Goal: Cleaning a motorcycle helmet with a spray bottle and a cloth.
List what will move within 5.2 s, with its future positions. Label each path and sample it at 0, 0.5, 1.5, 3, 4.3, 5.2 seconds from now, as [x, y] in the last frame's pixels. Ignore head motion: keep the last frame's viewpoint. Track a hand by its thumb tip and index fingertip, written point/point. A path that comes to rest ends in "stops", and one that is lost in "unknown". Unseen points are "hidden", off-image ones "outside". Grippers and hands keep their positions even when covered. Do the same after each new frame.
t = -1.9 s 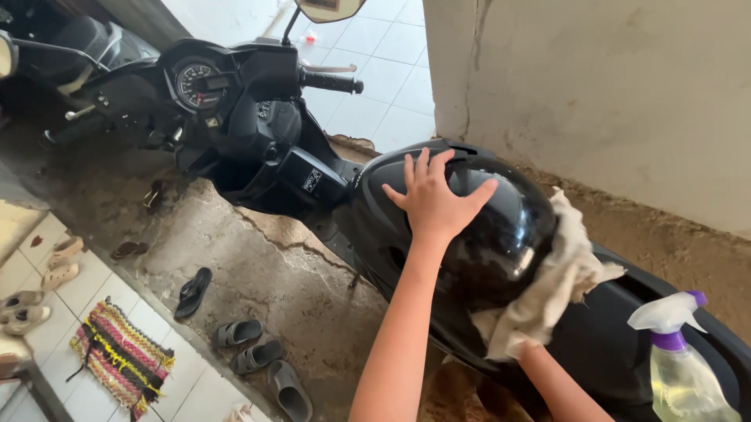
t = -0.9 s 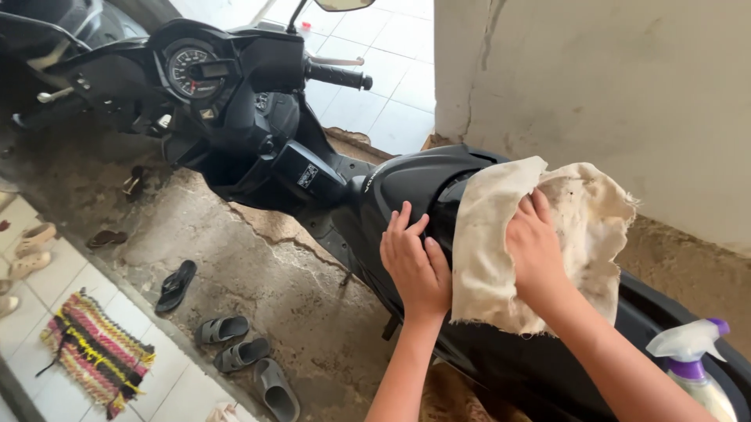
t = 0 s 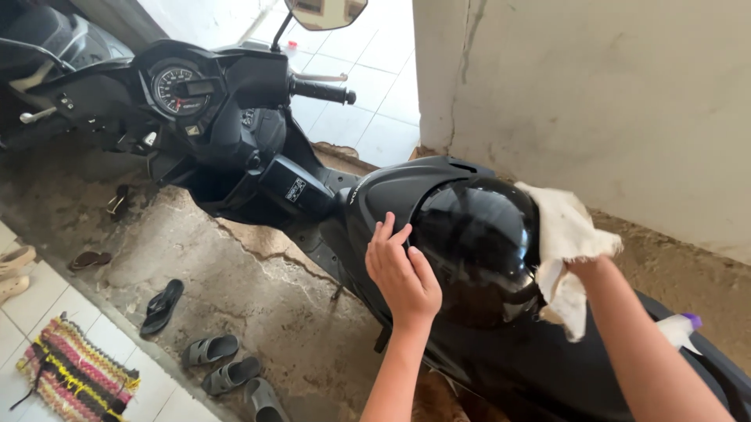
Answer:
black motorcycle helmet: [452, 240] [467, 240] [456, 236] [508, 267] [519, 276] [546, 341]
beige cleaning cloth: [566, 249] [564, 292] [534, 231] [518, 204] [590, 186] [712, 177]
left hand: [413, 246]/[407, 224] [418, 240]/[411, 220] [439, 246]/[422, 222] [407, 220]/[412, 256] [495, 364]/[437, 320] [483, 323]/[458, 258]
right hand: [518, 228]/[512, 195] [520, 251]/[512, 217] [519, 216]/[490, 168] [515, 161]/[509, 155] [539, 214]/[538, 204] outside/[737, 162]

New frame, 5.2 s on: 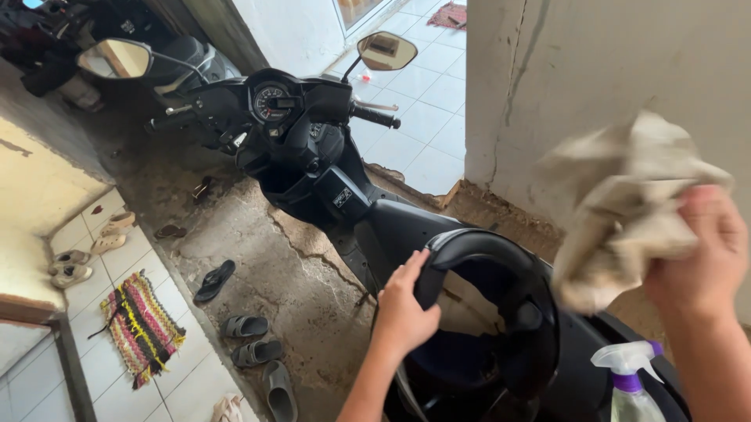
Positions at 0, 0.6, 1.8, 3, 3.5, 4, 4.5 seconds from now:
black motorcycle helmet: [481, 328] [484, 337] [474, 337] [472, 330] [472, 323] [471, 330] [463, 315]
beige cleaning cloth: [628, 211] [513, 248] [495, 242] [509, 237] [580, 275] [487, 233] [556, 293]
left hand: [433, 303]/[425, 248] [457, 318]/[443, 261] [429, 300]/[425, 249] [425, 290]/[423, 244] [427, 285]/[424, 240] [425, 282]/[423, 238] [413, 268]/[419, 228]
right hand: [681, 200]/[646, 201] [509, 259]/[512, 261] [512, 287]/[482, 271] [497, 278]/[481, 264] [556, 243]/[549, 242] [510, 271]/[496, 262] [563, 323]/[569, 318]

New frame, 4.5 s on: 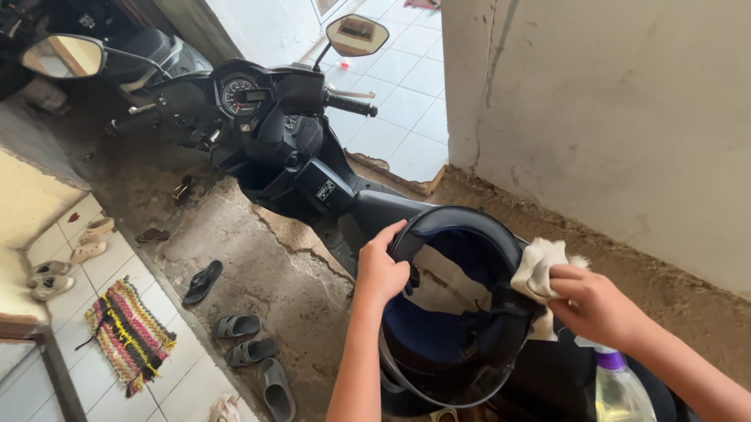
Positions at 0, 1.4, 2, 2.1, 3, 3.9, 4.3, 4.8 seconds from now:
black motorcycle helmet: [452, 305] [438, 295] [463, 301] [466, 299] [500, 285] [475, 284] [473, 286] [476, 296]
beige cleaning cloth: [543, 275] [529, 242] [506, 247] [512, 248] [550, 317] [537, 308] [539, 314] [527, 253]
left hand: [399, 261]/[403, 220] [385, 218]/[380, 215] [422, 219]/[417, 209] [425, 218]/[417, 205] [485, 224]/[452, 192] [436, 220]/[437, 185] [433, 220]/[428, 186] [429, 222]/[418, 198]
right hand: [552, 305]/[558, 299] [528, 241]/[515, 225] [496, 291]/[530, 290] [501, 276]/[515, 275] [507, 259]/[494, 297] [500, 281]/[502, 304] [494, 286]/[506, 311] [543, 192]/[518, 212]

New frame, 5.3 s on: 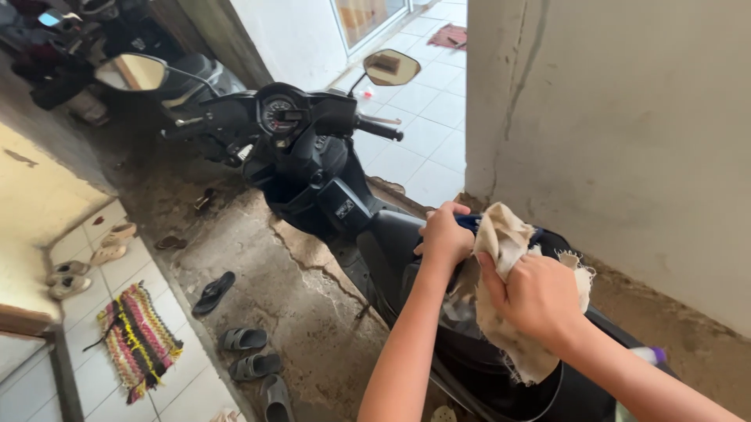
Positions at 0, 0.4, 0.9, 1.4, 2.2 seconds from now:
black motorcycle helmet: [487, 319] [485, 313] [472, 311] [463, 307] [458, 313]
beige cleaning cloth: [522, 287] [540, 279] [594, 241] [582, 286] [553, 390]
left hand: [480, 230]/[466, 211] [439, 235]/[448, 213] [423, 244]/[432, 219] [411, 248]/[423, 226] [413, 247]/[426, 224]
right hand: [482, 261]/[516, 289] [554, 268]/[560, 275] [691, 216]/[675, 233] unknown

